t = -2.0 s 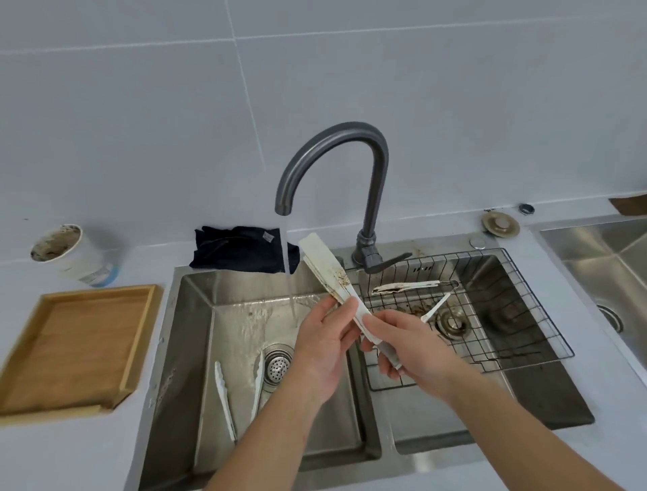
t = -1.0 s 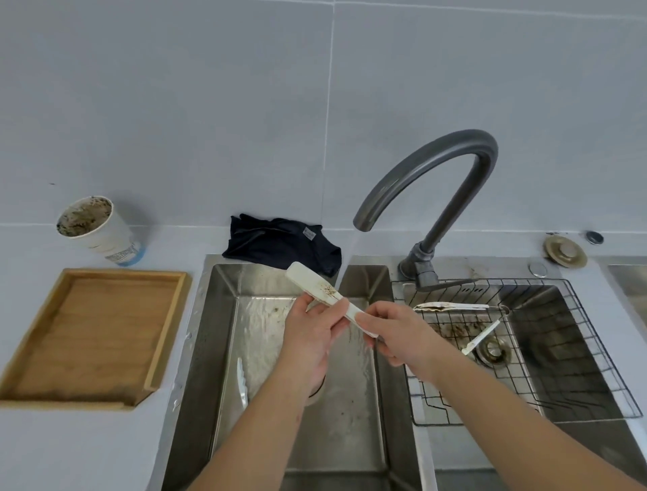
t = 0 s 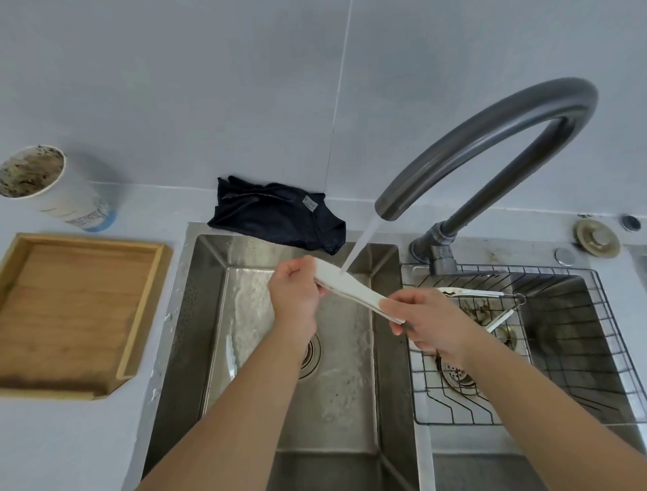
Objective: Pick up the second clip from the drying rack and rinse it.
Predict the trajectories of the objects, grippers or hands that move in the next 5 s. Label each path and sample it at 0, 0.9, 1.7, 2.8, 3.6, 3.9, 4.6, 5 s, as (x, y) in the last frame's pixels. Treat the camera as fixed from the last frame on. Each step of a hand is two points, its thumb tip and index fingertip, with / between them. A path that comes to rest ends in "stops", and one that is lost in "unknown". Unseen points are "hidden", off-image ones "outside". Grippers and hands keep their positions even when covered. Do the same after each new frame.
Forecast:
white plastic tongs: (354, 290) (351, 286) (340, 278) (353, 259) (355, 261) (371, 279) (397, 285) (398, 289)
left hand: (315, 259)/(311, 260) (339, 254)/(317, 250) (317, 248)/(303, 244) (321, 263)/(323, 257) (345, 273)/(331, 252) (330, 269)/(329, 253) (335, 258)/(352, 261) (325, 261)/(333, 258)
right hand: (380, 302)/(377, 315) (367, 305)/(377, 308) (358, 288)/(368, 292) (361, 282)/(372, 243) (370, 294)/(374, 294) (391, 317)/(391, 310) (412, 325)/(411, 320) (418, 299)/(427, 270)

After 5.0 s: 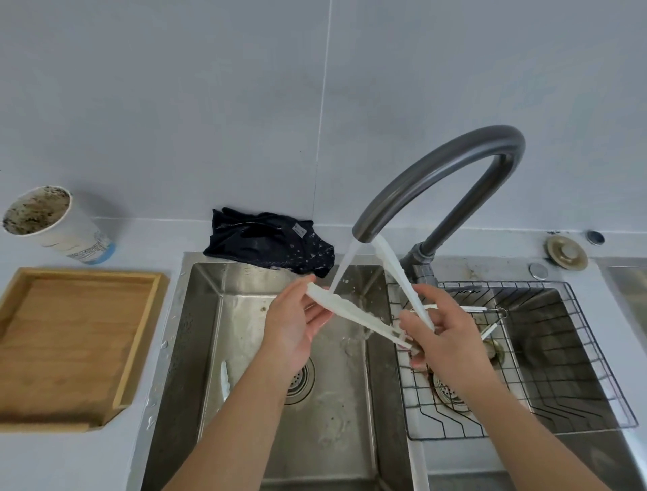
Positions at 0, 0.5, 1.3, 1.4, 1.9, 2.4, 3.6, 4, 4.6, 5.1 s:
white plastic tongs: (382, 306) (338, 294) (312, 274) (313, 274) (340, 292) (355, 297) (369, 340) (371, 370) (294, 406) (264, 403)
left hand: (314, 283)/(322, 280) (276, 267)/(292, 275) (294, 285)/(290, 275) (321, 286)/(314, 272) (324, 281)/(321, 274) (336, 278)/(333, 273) (332, 307)/(345, 298) (320, 320)/(331, 320) (262, 355)/(262, 340) (245, 366)/(244, 360)
right hand: (400, 314)/(407, 287) (347, 310)/(355, 294) (322, 262)/(312, 293) (327, 262)/(313, 293) (359, 290)/(335, 317) (373, 299)/(349, 330) (397, 325)/(360, 354) (402, 336)/(377, 341) (327, 393)/(317, 374) (294, 402)/(301, 373)

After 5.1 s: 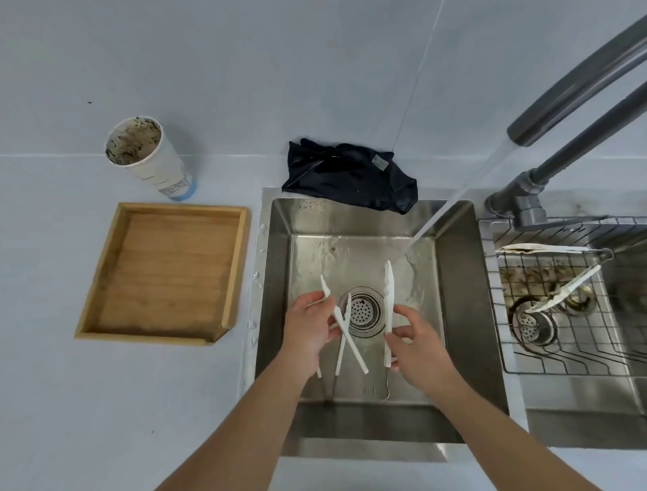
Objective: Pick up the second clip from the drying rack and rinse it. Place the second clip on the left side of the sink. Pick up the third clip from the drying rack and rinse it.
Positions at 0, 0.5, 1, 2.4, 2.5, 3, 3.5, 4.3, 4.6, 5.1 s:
white plastic tongs: (366, 329) (349, 335) (341, 337) (342, 331) stops
left hand: (334, 297)/(331, 293) (326, 304)/(324, 299) (321, 310)/(321, 303) (323, 322)/(323, 318) (322, 323)/(323, 319) (354, 314)/(355, 311) (439, 307)/(440, 302) (585, 294)/(552, 265) (587, 296)/(549, 253) (553, 309)/(524, 237)
right hand: (385, 332)/(388, 306) (364, 343)/(368, 321) (356, 344)/(348, 331) (388, 328)/(379, 328) (395, 326)/(384, 326) (480, 315)/(456, 313) (616, 317)/(579, 312) outside (635, 276)/(616, 255) (590, 280)/(568, 236)

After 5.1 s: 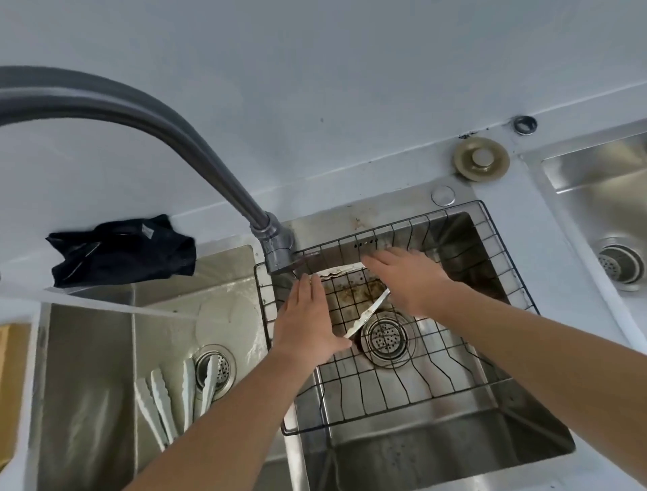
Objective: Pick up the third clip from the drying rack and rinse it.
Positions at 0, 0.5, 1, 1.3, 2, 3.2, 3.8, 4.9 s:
white plastic tongs: (358, 288) (355, 293) (359, 306) (347, 319) (220, 363) (133, 313) (158, 325) (140, 301)
left hand: (350, 338)/(313, 267) (332, 311)/(321, 267) (324, 313)/(322, 282) (303, 324)/(299, 292) (163, 347)/(142, 325) (130, 295)/(74, 270) (134, 284)/(120, 268) (144, 293)/(138, 270)
right hand: (392, 292)/(362, 251) (385, 295)/(368, 259) (388, 317)/(380, 289) (376, 335)/(370, 304) (252, 387)/(242, 369) (130, 324)/(133, 325) (157, 340)/(148, 349) (124, 309)/(132, 347)

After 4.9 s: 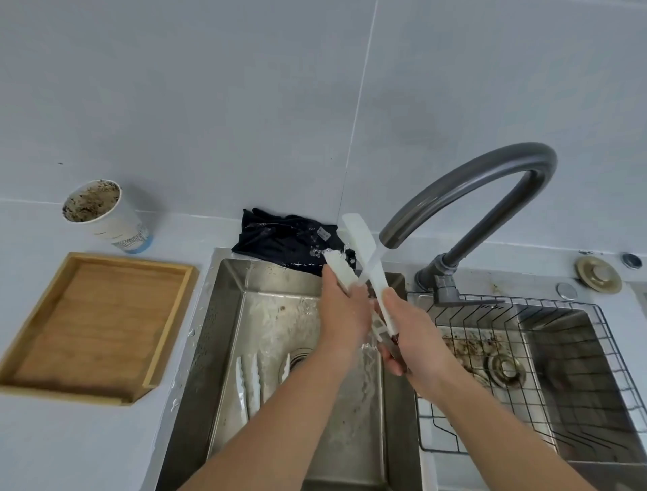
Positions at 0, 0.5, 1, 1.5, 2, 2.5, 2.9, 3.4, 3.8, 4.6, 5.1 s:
white plastic tongs: (365, 288) (369, 302) (371, 303) (385, 319) (388, 327) (381, 314) (380, 307) (371, 304) (361, 289) (370, 300) (389, 322)
left hand: (357, 282)/(352, 263) (349, 288)/(323, 260) (338, 265)/(342, 276) (379, 301)/(364, 249) (369, 263)/(365, 252) (347, 257)/(341, 262) (388, 294)/(363, 255) (323, 250)/(340, 244) (367, 295)/(345, 253) (337, 275)/(343, 292) (350, 262)/(366, 270)
right hand: (384, 290)/(369, 321) (388, 306)/(369, 329) (389, 313)/(372, 337) (403, 323)/(374, 343) (408, 327)/(371, 340) (371, 332)/(402, 295) (385, 331)/(387, 297) (385, 326)/(368, 309) (373, 288)/(356, 327) (389, 312)/(372, 348) (404, 314)/(380, 309)

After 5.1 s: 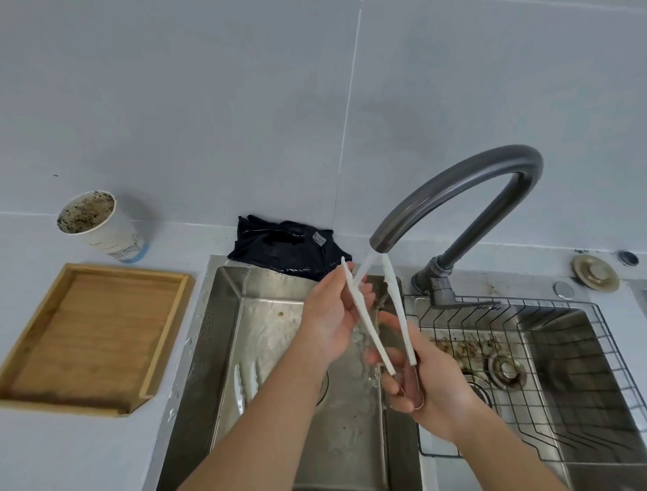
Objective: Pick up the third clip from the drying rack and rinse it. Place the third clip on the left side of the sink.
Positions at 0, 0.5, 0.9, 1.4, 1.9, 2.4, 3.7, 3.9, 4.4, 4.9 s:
white plastic tongs: (384, 326) (378, 327) (372, 332) (374, 335) (364, 358) (321, 401) (274, 416) (274, 416) (276, 413) (277, 408)
white plastic tongs: (240, 389) (240, 389) (240, 389) (240, 389) (240, 389) (240, 389) (240, 389) (240, 389) (269, 403) (271, 397)
left hand: (345, 267)/(361, 274) (377, 307)/(352, 248) (340, 261)/(351, 261) (335, 297)/(333, 276) (347, 346)/(313, 304) (300, 384)/(282, 354) (251, 409)/(244, 402) (267, 412)/(239, 397) (267, 422)/(254, 400) (274, 411)/(258, 390)
right hand: (399, 318)/(375, 314) (391, 338)/(370, 344) (384, 339)/(367, 347) (397, 341)/(385, 333) (386, 362)/(376, 342) (338, 410)/(335, 391) (287, 438)/(297, 425) (288, 435)/(295, 422) (281, 424)/(288, 415) (282, 417)/(285, 404)

